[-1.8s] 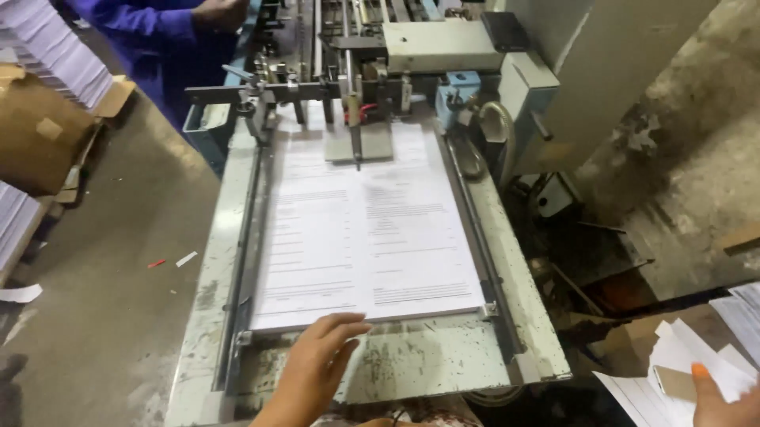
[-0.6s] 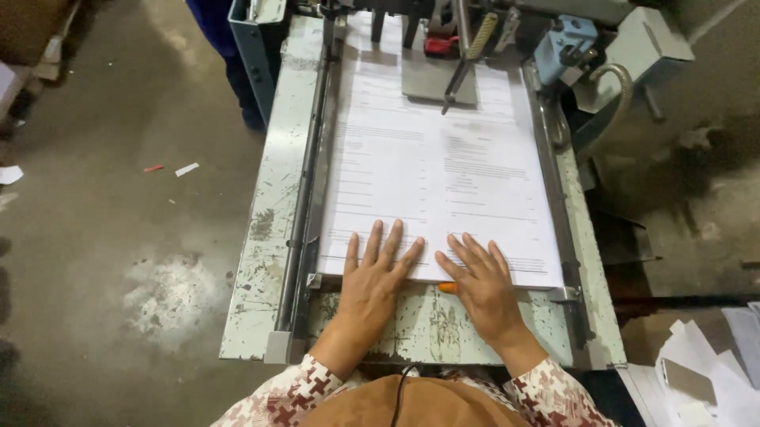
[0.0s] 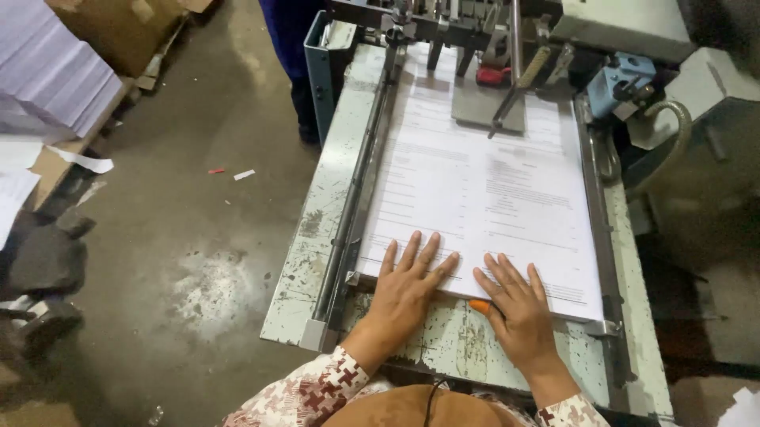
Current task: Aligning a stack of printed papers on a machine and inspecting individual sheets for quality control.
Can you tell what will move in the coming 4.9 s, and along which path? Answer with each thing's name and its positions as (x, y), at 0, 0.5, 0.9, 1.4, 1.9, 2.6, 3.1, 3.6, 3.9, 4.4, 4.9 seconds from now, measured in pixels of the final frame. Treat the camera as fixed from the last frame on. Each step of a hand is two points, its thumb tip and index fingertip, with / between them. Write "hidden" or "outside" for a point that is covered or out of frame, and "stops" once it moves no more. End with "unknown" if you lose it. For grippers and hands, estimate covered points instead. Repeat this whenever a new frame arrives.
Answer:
bundle of folded printed sheets: hidden hidden hidden hidden hidden hidden outside outside outside (452, 184) (461, 206)
left hand: (423, 282)/(458, 252) (414, 285)/(460, 253) (433, 287)/(460, 252) (431, 288)/(460, 253) (429, 285)/(459, 253) (450, 318)/(460, 267) (257, 236)/(263, 207) (191, 166)/(220, 168) (264, 221)/(259, 202) (384, 400)/(395, 368) (388, 384)/(395, 357)
right hand: (477, 304)/(475, 269) (479, 301)/(475, 269) (478, 303)/(476, 269) (478, 302)/(476, 269) (480, 302)/(476, 269) (483, 303)/(477, 270) (472, 312)/(483, 272) (491, 310)/(499, 278) (513, 307)/(512, 280) (547, 215)/(465, 206) (492, 264)/(496, 231)

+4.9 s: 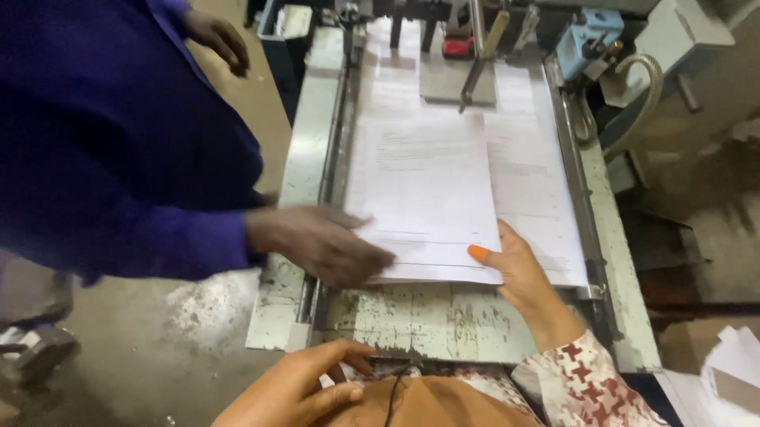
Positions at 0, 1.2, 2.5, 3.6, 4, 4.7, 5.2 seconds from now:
bundle of folded printed sheets: (425, 196) (454, 226) (442, 228) (503, 334) (500, 330) (456, 255) (431, 227)
left hand: (366, 388)/(374, 358) (408, 307)/(400, 284) (419, 322)/(411, 290) (395, 314)/(385, 277) (396, 314)/(384, 275) (390, 299)/(382, 284) (388, 276)/(372, 264)
right hand: (466, 249)/(469, 214) (512, 292)/(510, 255) (477, 315)/(507, 349) (553, 316)/(574, 335) (536, 319)/(581, 352) (515, 266)/(566, 229) (423, 316)/(426, 275)

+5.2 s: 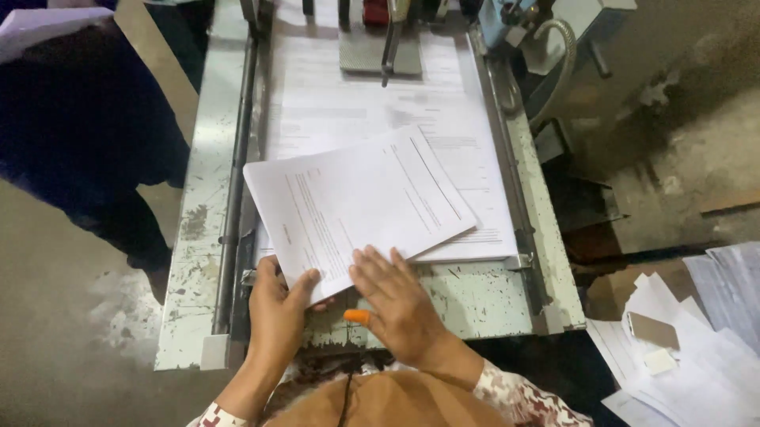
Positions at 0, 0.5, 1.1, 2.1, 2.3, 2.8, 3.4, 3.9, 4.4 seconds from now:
bundle of folded printed sheets: (356, 211) (354, 205) (356, 214) (389, 214) (396, 217) (388, 227) (376, 228) (349, 272) (278, 246)
single folded printed sheet: (42, 26) (42, 26) (42, 26) (42, 26) (42, 26) (42, 26) (42, 26) (273, 186) (330, 245)
left hand: (312, 269)/(295, 257) (312, 272)/(290, 258) (287, 276)/(291, 268) (307, 263)/(304, 256) (305, 270)/(310, 257) (306, 270)/(311, 266) (305, 272)/(304, 281) (301, 278)/(291, 275) (300, 298)/(299, 303)
right hand: (352, 307)/(352, 264) (436, 261)/(431, 228) (442, 255)/(451, 221) (446, 260)/(451, 224) (453, 264)/(456, 234) (400, 227)/(404, 202) (348, 200)/(365, 173) (378, 218)/(383, 184) (451, 254)/(444, 225)

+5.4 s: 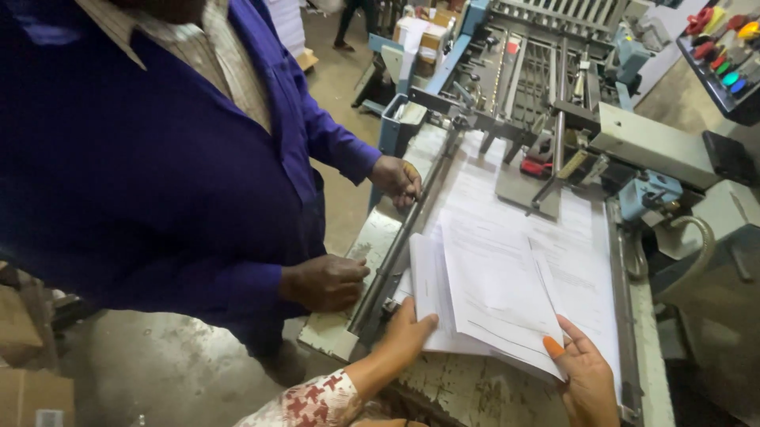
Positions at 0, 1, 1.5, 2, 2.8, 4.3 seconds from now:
bundle of folded printed sheets: (433, 291) (482, 336) (471, 339) (368, 359) (413, 357) (504, 275)
single folded printed sheet: (501, 291) (450, 228) (435, 214) stops
left hand: (434, 315)/(430, 301) (429, 339)/(426, 319) (394, 359)/(397, 323) (246, 415)/(258, 360) (311, 367)/(322, 333) (363, 336)/(374, 339)
right hand: (549, 343)/(557, 317) (479, 268)/(503, 242) (562, 326)/(568, 294) (540, 352)/(529, 323) (487, 386)/(474, 359) (533, 335)/(538, 320)

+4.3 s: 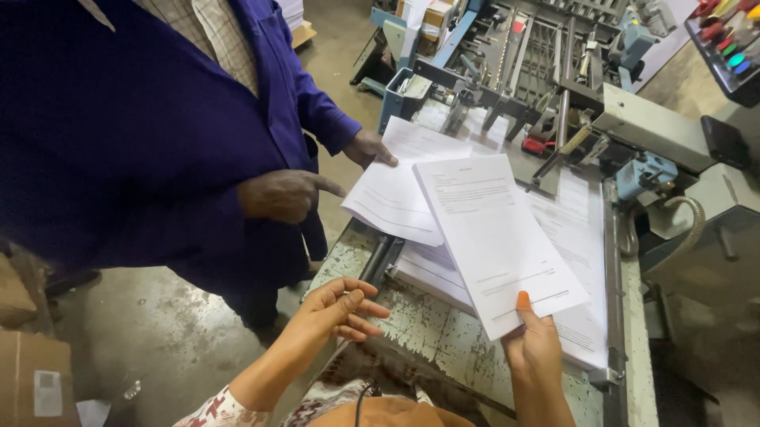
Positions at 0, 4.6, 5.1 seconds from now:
bundle of folded printed sheets: (499, 243) hidden outside
right hand: (524, 299)/(529, 287) (693, 66)/(704, 58) (677, 96)/(678, 90)

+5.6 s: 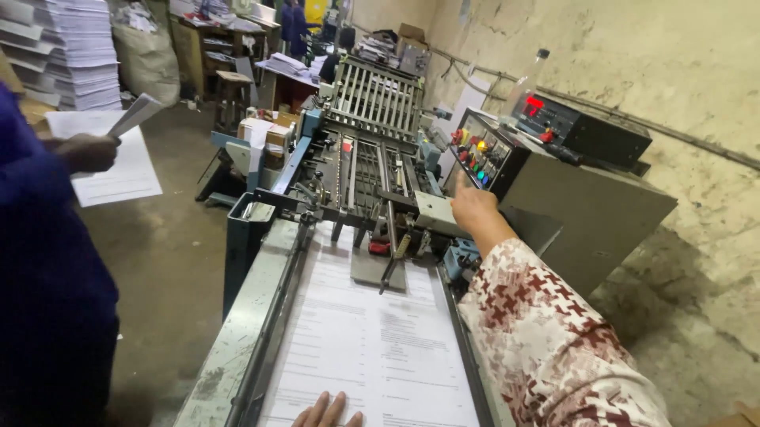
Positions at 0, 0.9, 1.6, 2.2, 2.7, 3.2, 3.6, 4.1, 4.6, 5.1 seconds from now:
left hand: outside/(358, 411) outside/(358, 424) outside outside outside outside outside outside outside outside
right hand: (454, 201)/(461, 171) (495, 203)/(513, 204) (475, 425)/(492, 399) outside/(489, 407) outside/(483, 397) outside/(487, 399) outside/(488, 399) outside/(489, 400) outside/(485, 403) outside/(487, 403)

